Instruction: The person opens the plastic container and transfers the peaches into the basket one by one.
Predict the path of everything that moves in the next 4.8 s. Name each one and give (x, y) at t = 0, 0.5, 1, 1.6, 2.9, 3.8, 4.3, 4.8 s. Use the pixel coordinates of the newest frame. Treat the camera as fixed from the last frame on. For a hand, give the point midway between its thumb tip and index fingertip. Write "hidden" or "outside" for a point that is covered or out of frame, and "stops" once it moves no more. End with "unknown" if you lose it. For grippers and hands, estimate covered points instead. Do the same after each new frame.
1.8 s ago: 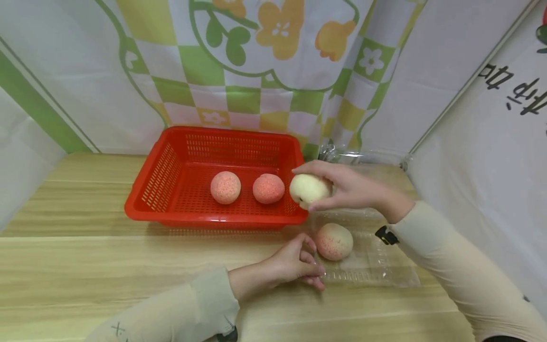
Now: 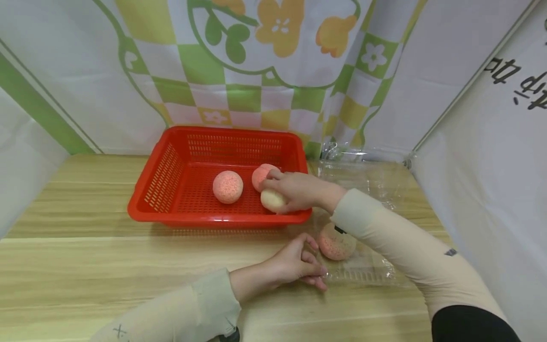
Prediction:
yellow peach with pink speckles: (337, 241) (337, 241) (337, 241) (337, 241) (337, 243) (341, 240) (342, 235) (343, 219)
right hand: (260, 200) (260, 205) (262, 201) (307, 199) (324, 238) (325, 235) (325, 232) (328, 216)

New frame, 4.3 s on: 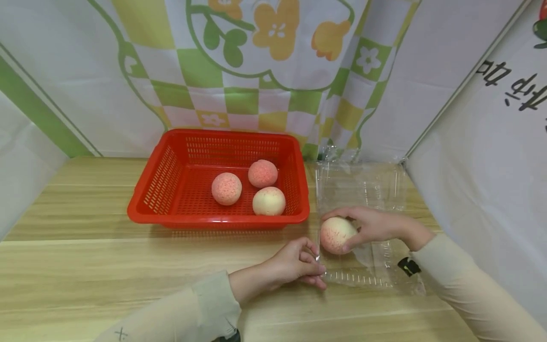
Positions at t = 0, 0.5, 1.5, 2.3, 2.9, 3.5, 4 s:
yellow peach with pink speckles: (338, 235) (340, 219) (312, 170) (276, 166) (262, 172) (250, 174) hidden
right hand: (323, 232) (325, 216) (300, 170) (262, 168) (250, 172) (237, 174) unknown

